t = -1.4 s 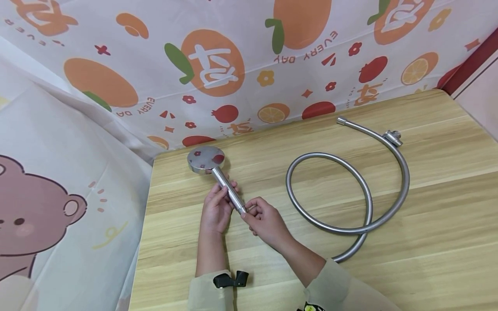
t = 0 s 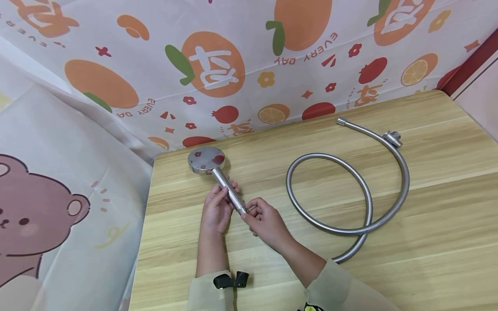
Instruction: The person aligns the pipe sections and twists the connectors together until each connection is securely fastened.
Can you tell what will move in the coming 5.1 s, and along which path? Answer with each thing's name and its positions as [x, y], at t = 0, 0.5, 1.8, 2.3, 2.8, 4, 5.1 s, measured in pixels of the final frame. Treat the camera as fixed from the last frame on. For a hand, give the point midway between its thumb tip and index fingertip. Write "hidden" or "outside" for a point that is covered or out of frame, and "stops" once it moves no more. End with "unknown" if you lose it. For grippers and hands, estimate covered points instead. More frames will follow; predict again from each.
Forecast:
left hand: [214, 182] [214, 181] [216, 183] [216, 183] [218, 185] [204, 185] [273, 147]
right hand: [229, 213] [228, 212] [228, 214] [228, 213] [229, 212] [356, 149] [397, 150]

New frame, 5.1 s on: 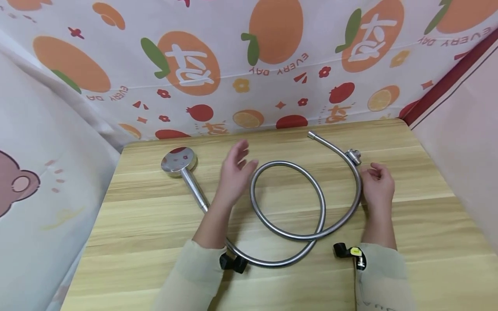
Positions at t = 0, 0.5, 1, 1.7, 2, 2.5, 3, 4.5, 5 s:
flexible metal shower hose: [261, 217] [252, 202] [252, 210] [256, 216] [257, 217] [255, 213] [271, 235] [263, 235] [253, 237]
small chrome valve connector: [353, 156] [353, 156] [354, 154] [355, 163] [352, 167] [351, 149] [293, 161] [275, 191] [269, 181]
left hand: [239, 151] [318, 146] [351, 149] [346, 167] [341, 171] [343, 151] [289, 162] [266, 182] [256, 177]
right hand: [355, 167] [342, 180] [339, 182] [342, 183] [340, 184] [344, 181] [348, 181] [305, 161] [287, 162]

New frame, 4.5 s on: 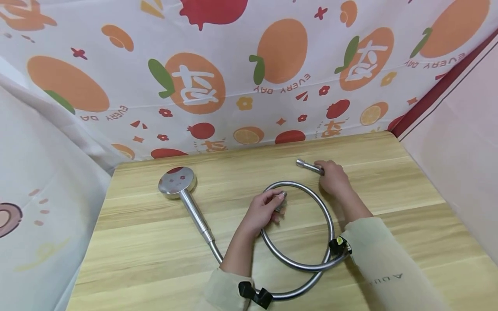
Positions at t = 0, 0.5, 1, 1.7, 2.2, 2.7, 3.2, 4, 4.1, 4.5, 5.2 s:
flexible metal shower hose: [273, 249] [267, 252] [265, 251] stops
small chrome valve connector: [280, 203] [274, 193] [248, 195] [254, 186] [258, 190] [262, 190] [258, 192] [265, 196] [264, 197] [265, 200] [263, 193]
left hand: [272, 195] [262, 191] [250, 189] [248, 183] [252, 186] [246, 181] [255, 186] [248, 180] [248, 180] [248, 184] [258, 186]
right hand: [306, 173] [292, 175] [271, 184] [262, 191] [261, 192] [262, 190] [262, 193] stops

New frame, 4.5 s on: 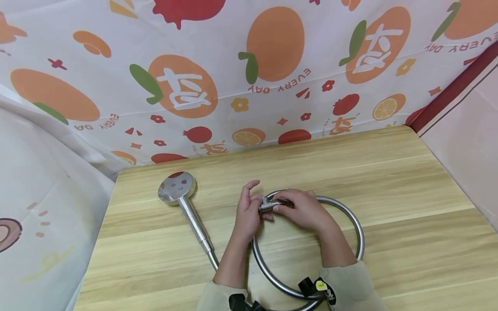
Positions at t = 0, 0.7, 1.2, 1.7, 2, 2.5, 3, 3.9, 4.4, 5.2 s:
left hand: [247, 190] [257, 193] [261, 197] [259, 198] stops

